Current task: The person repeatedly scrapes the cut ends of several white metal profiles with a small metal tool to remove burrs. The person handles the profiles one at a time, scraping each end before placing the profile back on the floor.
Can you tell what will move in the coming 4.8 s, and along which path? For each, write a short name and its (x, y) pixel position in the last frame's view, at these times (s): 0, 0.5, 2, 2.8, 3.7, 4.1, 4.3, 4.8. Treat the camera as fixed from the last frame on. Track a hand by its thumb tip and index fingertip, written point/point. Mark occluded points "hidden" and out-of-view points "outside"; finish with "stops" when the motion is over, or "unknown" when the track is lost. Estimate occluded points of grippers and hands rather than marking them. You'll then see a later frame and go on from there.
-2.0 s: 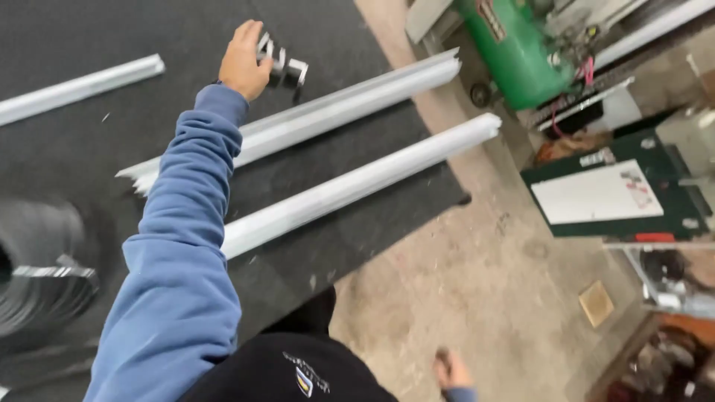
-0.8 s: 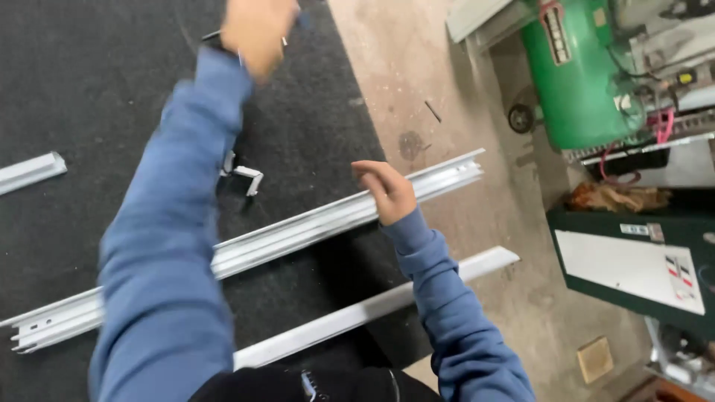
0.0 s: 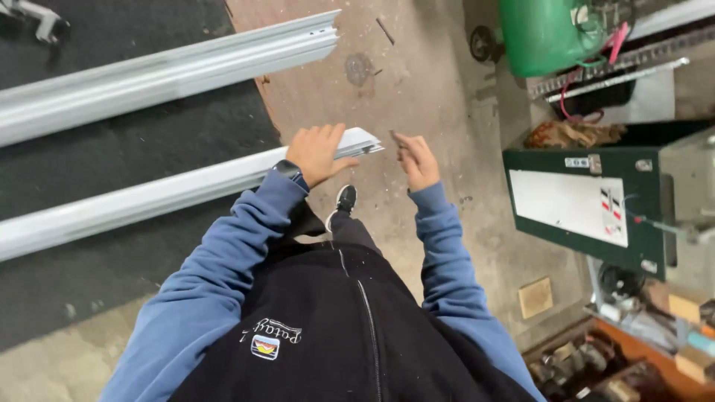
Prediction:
white metal profile: (168, 193) (236, 145) (244, 110) (256, 103) (276, 105) (276, 106) (273, 105) (264, 119)
small metal deburring tool: (402, 143) (403, 156) (413, 158) (407, 167) (418, 174) (418, 165) (411, 169) (411, 175)
left hand: (356, 165)/(340, 126) (373, 171)/(346, 149) (377, 181)/(347, 157) (376, 181)/(346, 159) (378, 179)/(347, 159) (375, 182)/(347, 162) (375, 181)/(346, 161) (373, 178)/(342, 168)
right hand: (404, 148)/(396, 136) (405, 152)/(404, 148) (395, 161)/(392, 154) (398, 172)/(394, 169) (418, 177)/(413, 170) (411, 170)/(404, 164) (410, 171)/(403, 165) (411, 176)/(408, 171)

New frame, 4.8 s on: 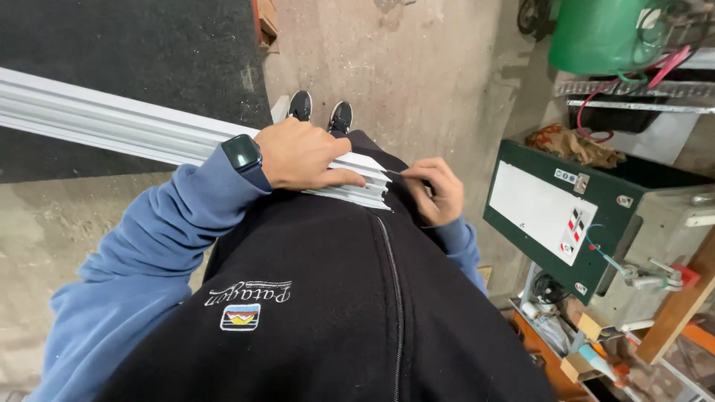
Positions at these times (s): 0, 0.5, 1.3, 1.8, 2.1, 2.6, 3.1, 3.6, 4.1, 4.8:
white metal profile: (168, 134) (175, 139) (163, 144) (150, 158) (150, 143) (148, 143) (148, 138) (145, 134) (141, 137) (174, 132)
small metal deburring tool: (411, 179) (402, 185) (400, 189) (407, 195) (394, 190) (390, 190) (392, 199) (399, 184) (400, 187) (399, 203)
left hand: (360, 186)/(324, 161) (357, 183)/(330, 160) (352, 171)/(333, 170) (347, 174)/(332, 171) (351, 169)/(335, 169) (351, 170)/(331, 168) (350, 166)/(334, 165) (351, 168)/(329, 167) (346, 174)/(327, 168) (356, 180)/(324, 151)
right hand: (410, 179)/(408, 174) (401, 188)/(399, 181) (396, 182)/(397, 176) (409, 194)/(407, 185) (391, 187)/(393, 182) (393, 189)/(394, 183) (396, 196)/(395, 192) (393, 179)/(412, 191) (391, 182)/(411, 193) (397, 205)/(413, 210)

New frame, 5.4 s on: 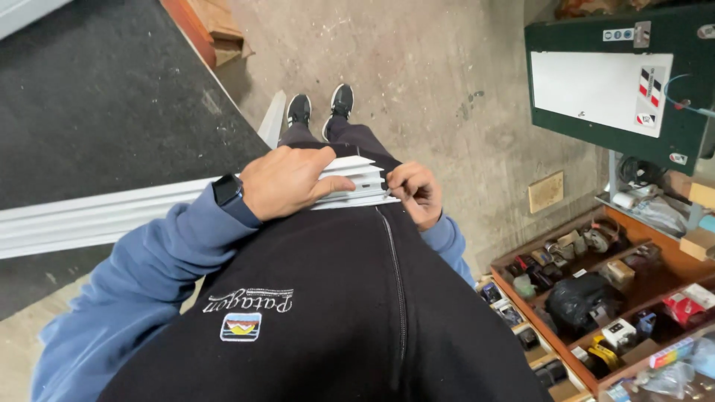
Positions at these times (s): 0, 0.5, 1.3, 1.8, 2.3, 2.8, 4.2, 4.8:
white metal profile: (168, 203) (168, 202) (168, 199) (157, 200) (146, 196) (136, 206) (95, 218) (200, 225)
small metal deburring tool: (400, 189) (402, 184) (418, 173) (414, 179) (411, 183) (397, 187) (408, 187) (444, 195)
left hand: (351, 185)/(317, 169) (351, 182)/(320, 165) (350, 197)/(326, 162) (337, 196)/(320, 164) (342, 200)/(326, 173) (341, 202)/(326, 173) (341, 203)/(326, 169) (337, 189)/(326, 171)
right hand: (393, 185)/(410, 190) (398, 184)/(418, 193) (420, 174)/(433, 173) (416, 183)/(413, 176) (410, 185)/(407, 179) (406, 185)/(401, 179) (408, 187)/(405, 182) (442, 199)/(440, 193)

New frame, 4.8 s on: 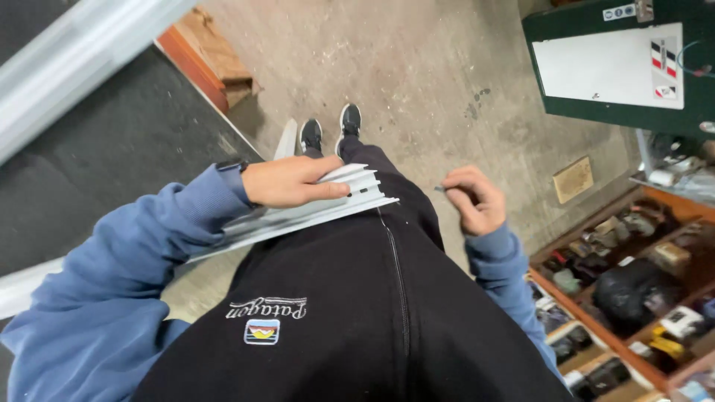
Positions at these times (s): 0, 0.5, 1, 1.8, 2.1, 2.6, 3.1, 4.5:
white metal profile: (229, 234) (305, 210) (317, 192) (317, 190) (317, 189) (319, 192) (309, 200) (375, 187)
small metal deburring tool: (449, 189) (419, 225) (418, 192) (423, 193) (432, 205) (417, 210) (501, 147) (451, 200)
left hand: (344, 191)/(335, 178) (376, 170)/(400, 205) (375, 169)/(402, 192) (374, 168)/(397, 188) (374, 167)/(381, 187) (374, 175)/(382, 191) (374, 176)/(379, 188) (394, 214)/(384, 148)
right hand: (448, 193)/(445, 187) (421, 226)/(424, 221) (411, 192)/(415, 191) (428, 170)/(431, 170) (431, 193)/(440, 197) (419, 185)/(428, 194) (468, 144)/(497, 128) (452, 204)/(459, 192)

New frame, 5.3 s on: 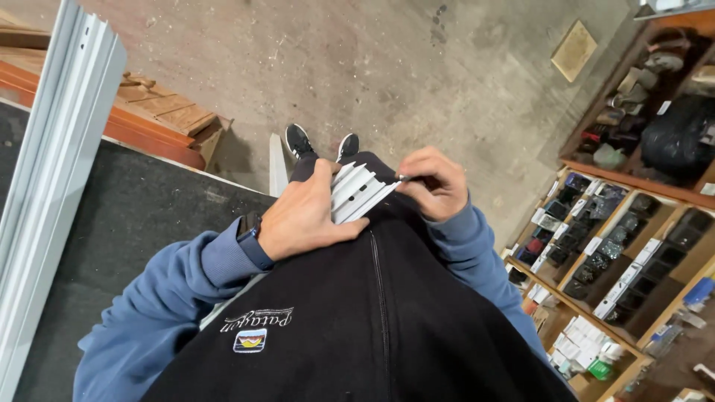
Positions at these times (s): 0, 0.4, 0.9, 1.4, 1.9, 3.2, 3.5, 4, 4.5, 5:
white metal profile: (341, 205) (341, 207) (339, 206) (229, 321) (129, 365) (128, 338) (126, 335) (124, 334) (126, 335) (136, 331)
small metal deburring tool: (411, 179) (407, 180) (415, 182) (412, 162) (348, 175) (361, 142) (341, 182) (346, 178) (332, 186) (331, 189)
left hand: (362, 223)/(334, 170) (363, 226)/(337, 171) (362, 224)/(335, 170) (347, 223)/(319, 173) (324, 227)/(301, 186) (318, 234)/(300, 193) stops
right hand: (397, 184)/(404, 172) (394, 186)/(397, 175) (399, 187)/(398, 182) (398, 163)/(395, 170) (347, 176)/(339, 176) (361, 151)/(375, 149) (348, 180)/(333, 172) (367, 178)/(337, 173) (346, 183)/(332, 178) (350, 186)/(332, 180)

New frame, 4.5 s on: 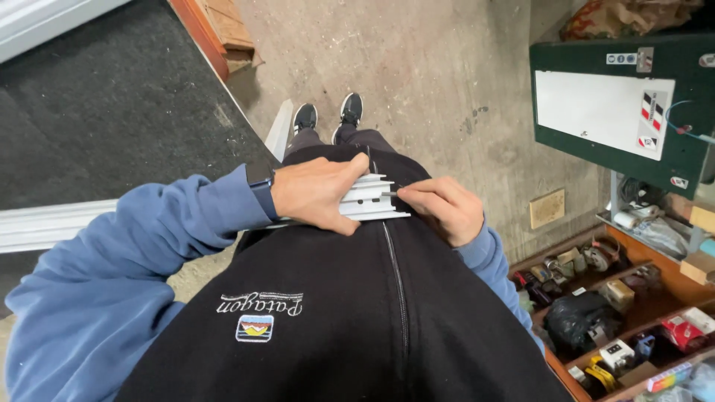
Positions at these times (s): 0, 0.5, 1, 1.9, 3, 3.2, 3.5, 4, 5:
white metal profile: (89, 217) (100, 216) (94, 214) (101, 208) (156, 198) (166, 200) (185, 207) (185, 213) (103, 234)
small metal deburring tool: (397, 194) (393, 196) (405, 201) (436, 200) (416, 189) (419, 191) (426, 177) (403, 165) (333, 155)
left hand: (352, 224)/(354, 175) (352, 223)/(352, 175) (353, 224)/(358, 171) (354, 222)/(355, 171) (357, 218)/(356, 176) (359, 219)/(365, 167) (364, 224)/(368, 183) (366, 210)/(368, 193) (69, 293)/(23, 301)
right hand: (409, 200)/(404, 188) (411, 205)/(402, 190) (418, 198)/(410, 183) (442, 210)/(420, 195) (395, 192)/(402, 185) (405, 190)/(404, 186) (433, 184)/(420, 175) (390, 166)/(385, 161) (535, 35)/(513, 43)

